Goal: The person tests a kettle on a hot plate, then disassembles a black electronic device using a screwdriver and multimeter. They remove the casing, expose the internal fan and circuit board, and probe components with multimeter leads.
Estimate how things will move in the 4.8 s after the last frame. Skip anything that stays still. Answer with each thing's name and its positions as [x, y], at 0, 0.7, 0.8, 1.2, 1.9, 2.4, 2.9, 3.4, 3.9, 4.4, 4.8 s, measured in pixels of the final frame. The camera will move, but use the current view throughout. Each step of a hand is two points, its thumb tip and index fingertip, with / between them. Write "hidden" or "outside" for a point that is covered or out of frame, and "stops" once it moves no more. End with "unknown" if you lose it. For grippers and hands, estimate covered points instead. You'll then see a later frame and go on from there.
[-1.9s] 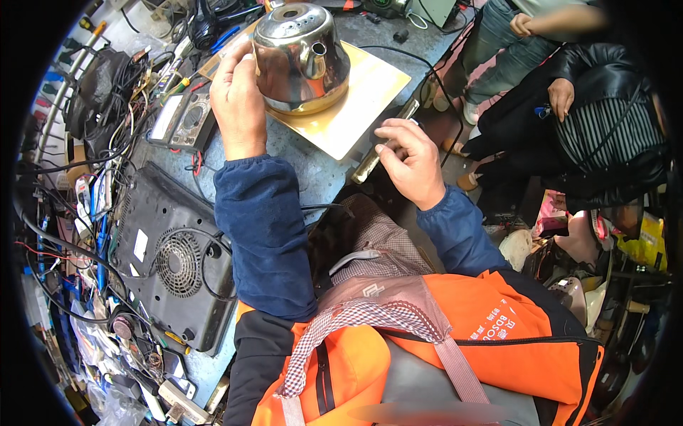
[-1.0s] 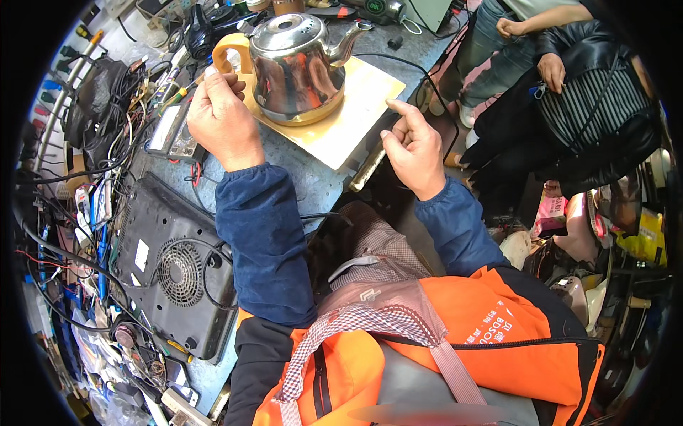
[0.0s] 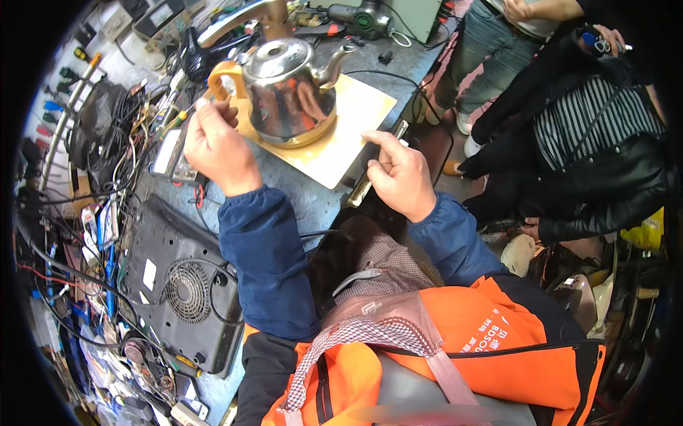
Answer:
left hand: [198, 101]/[226, 103] [194, 109]/[219, 109] [194, 109]/[219, 108] [195, 106]/[220, 108] [291, 83]/[221, 65] [211, 89]/[223, 86] [197, 97]/[223, 94] [188, 105]/[215, 99] [185, 106]/[211, 101] unknown
right hand: [374, 163]/[366, 137] [371, 162]/[361, 133] [371, 162]/[360, 134] [374, 173]/[369, 165] [354, 271]/[348, 266] [353, 266]/[352, 260] [352, 264]/[348, 257] stops

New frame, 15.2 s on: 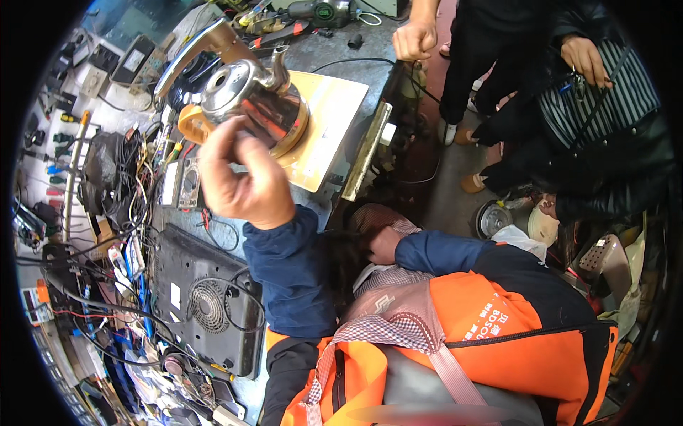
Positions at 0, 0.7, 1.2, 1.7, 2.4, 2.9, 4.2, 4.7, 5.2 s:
left hand: [235, 134]/[232, 119] [177, 160]/[173, 152] [179, 157]/[176, 149] [177, 159]/[173, 151] [176, 158]/[171, 152] [175, 161]/[171, 151] stops
right hand: [370, 256]/[365, 249] [370, 130]/[355, 101] [371, 132]/[353, 103] [370, 127]/[364, 89] [375, 126]/[356, 88] [370, 138]/[357, 112] [375, 254]/[365, 247] stops

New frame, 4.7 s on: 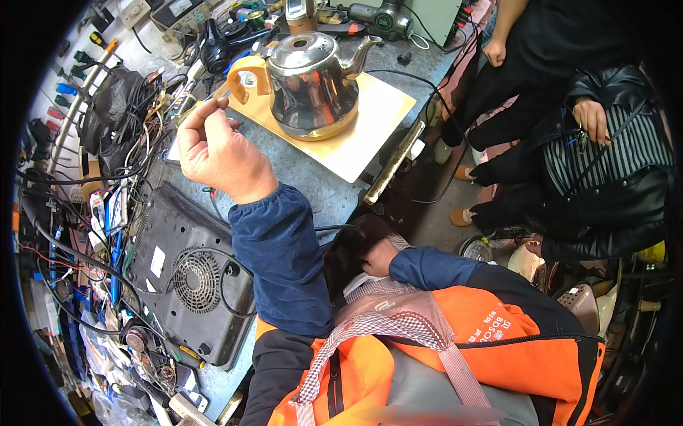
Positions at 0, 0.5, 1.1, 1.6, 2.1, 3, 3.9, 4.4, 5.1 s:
steel kettle with yellow handle: [311, 86] [311, 86] [311, 86] [311, 86] [311, 86] [311, 86] [337, 55] [338, 61] [338, 61]
gold hot plate with tap: [349, 138] [349, 138] [349, 138] [349, 138] [349, 138] [349, 138] [368, 99] [373, 101] [373, 101]
black power cord: [331, 228] [331, 228] [331, 228] [331, 228] [331, 228] [331, 228] [331, 228] [286, 226] [268, 312]
left hand: [212, 110]/[210, 101] [212, 111]/[212, 100] [214, 107]/[213, 97] [215, 108]/[216, 96] [213, 109]/[214, 97] [225, 111]/[210, 108] [277, 83]/[297, 77] [384, 170]/[383, 153] [224, 326]/[209, 330]
right hand: [363, 265]/[357, 257] [363, 264]/[357, 257] [399, 163]/[399, 136] [405, 145]/[403, 116] [341, 240]/[331, 221] [340, 239]/[332, 219] [352, 150]/[361, 115] [340, 138]/[342, 129] [312, 280]/[309, 277]

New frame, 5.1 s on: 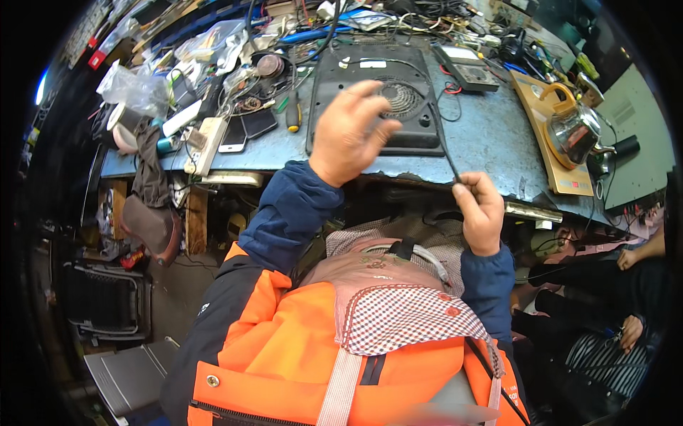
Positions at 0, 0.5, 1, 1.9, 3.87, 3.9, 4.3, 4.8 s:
black induction cooker with fan grille: [379, 77] [375, 98] [400, 132] [399, 115] stops
screwdriver with black and yellow handle: [293, 106] [293, 106] [293, 106] [201, 122] [348, 101] [345, 94] [368, 86] [547, 137]
black power cord: [446, 149] [383, 175] stops
left hand: [387, 125]/[377, 112] [314, 127]/[300, 112] [337, 174]/[322, 144] [126, 108]/[144, 85] [329, 133]/[327, 133] [329, 133]/[327, 133] [330, 134]/[328, 134] [327, 139]/[327, 138]
right hand: [452, 186]/[452, 183] [434, 142]/[455, 123] [461, 184]/[477, 163] [415, 169]/[431, 137] [351, 147]/[350, 141] [351, 144]/[349, 139] [366, 117]/[366, 121] [526, 152]/[518, 143]

